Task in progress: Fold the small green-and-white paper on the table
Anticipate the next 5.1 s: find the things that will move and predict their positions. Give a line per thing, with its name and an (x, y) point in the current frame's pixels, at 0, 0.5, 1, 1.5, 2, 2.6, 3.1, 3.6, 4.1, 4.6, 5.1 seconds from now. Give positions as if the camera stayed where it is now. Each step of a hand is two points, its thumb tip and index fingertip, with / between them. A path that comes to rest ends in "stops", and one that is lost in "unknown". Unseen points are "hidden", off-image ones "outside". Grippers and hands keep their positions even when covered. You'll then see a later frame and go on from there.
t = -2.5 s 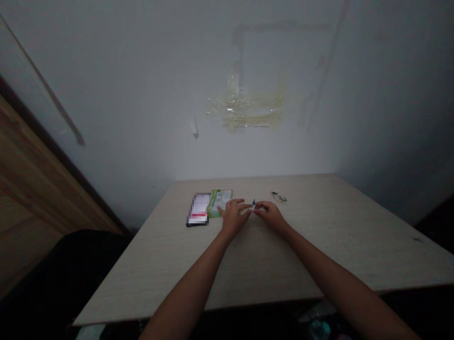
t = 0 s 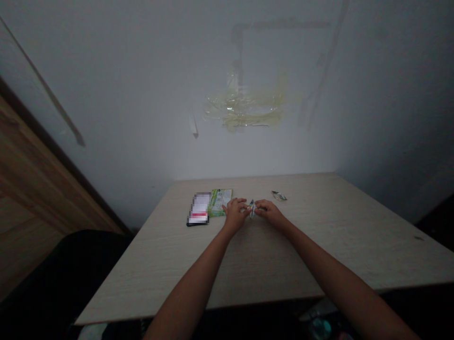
small folded paper piece: (279, 195) (279, 195) (279, 195) (279, 195) (276, 195) (272, 197) (265, 202) (259, 204) (254, 204) stops
right hand: (254, 210)/(253, 212) (254, 211)/(253, 212) (254, 210)/(252, 212) (254, 210)/(254, 210) (277, 200)/(274, 193) (275, 203)/(270, 196) (270, 200)/(269, 196) (260, 204)/(263, 205) (253, 208)/(258, 206) (255, 206)/(256, 206) (254, 208)/(253, 200)

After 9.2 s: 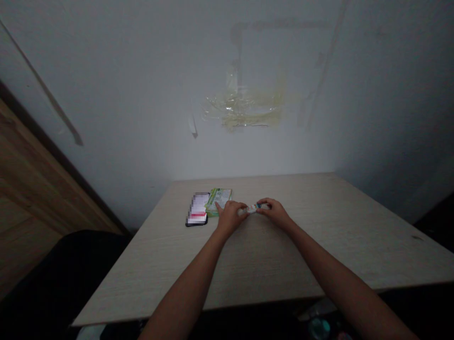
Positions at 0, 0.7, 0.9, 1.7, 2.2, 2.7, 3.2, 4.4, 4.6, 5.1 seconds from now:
small folded paper piece: (254, 208) (254, 209) (254, 209) (252, 214) (252, 214) (252, 211) (260, 202) (276, 195) (277, 195) (280, 194)
right hand: (258, 210)/(258, 204) (258, 212)/(256, 209) (258, 212)/(256, 209) (257, 215)/(257, 216) (257, 214)/(257, 216) (258, 213)/(255, 213) (267, 206)/(265, 206) (281, 201)/(281, 200) stops

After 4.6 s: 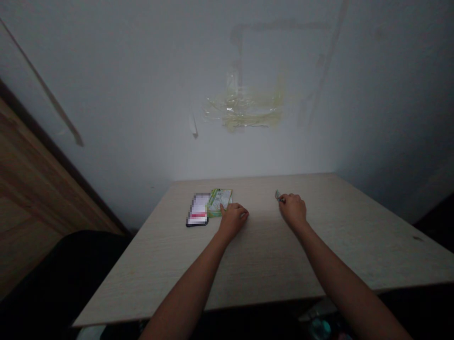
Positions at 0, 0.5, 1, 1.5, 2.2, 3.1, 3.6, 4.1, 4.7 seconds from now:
green-and-white paper sheet: (220, 201) (220, 201) (220, 201) (220, 201) (222, 199) (224, 200) (226, 198) (248, 205) (252, 210)
left hand: (247, 214)/(248, 215) (247, 214)/(248, 215) (247, 214)/(248, 215) (242, 210)/(244, 209) (235, 209)/(231, 205) (234, 207)/(232, 208) (235, 203)/(234, 205) (253, 216)/(252, 218) (249, 217)/(251, 213)
right hand: (282, 201)/(281, 200) (285, 201)/(284, 199) (286, 200)/(285, 198) (265, 208)/(261, 204) (260, 212)/(256, 206) (260, 212)/(256, 206) (260, 213)/(256, 207) (260, 211)/(255, 207) (261, 215)/(258, 208)

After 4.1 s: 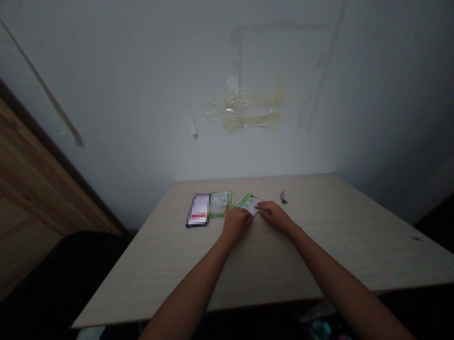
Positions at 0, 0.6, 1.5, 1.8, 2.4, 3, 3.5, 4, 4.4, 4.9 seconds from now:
left hand: (253, 217)/(252, 218) (249, 218)/(252, 214) (252, 230)/(251, 213) (252, 227)/(251, 213) (249, 219)/(250, 214) (249, 217)/(249, 214) (248, 216)/(245, 215) (247, 214)/(246, 211) (247, 214)/(252, 212) (250, 215)/(252, 213)
right hand: (260, 212)/(255, 207) (261, 216)/(258, 209) (260, 222)/(255, 210) (262, 222)/(255, 214) (262, 223)/(259, 217) (263, 215)/(261, 213) (263, 211)/(263, 211) stops

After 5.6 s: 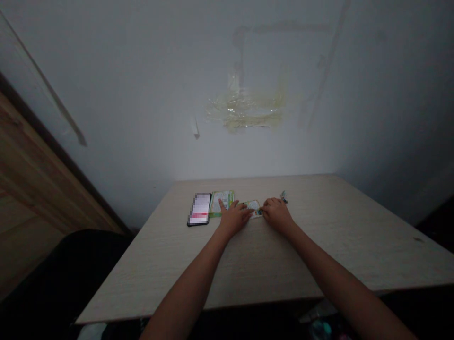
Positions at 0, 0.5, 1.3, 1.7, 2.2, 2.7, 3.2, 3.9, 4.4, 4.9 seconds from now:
right hand: (263, 211)/(260, 211) (264, 209)/(260, 205) (262, 212)/(257, 205) (264, 212)/(255, 205) (259, 214)/(251, 205) (258, 215)/(252, 202) (261, 211)/(256, 208) stops

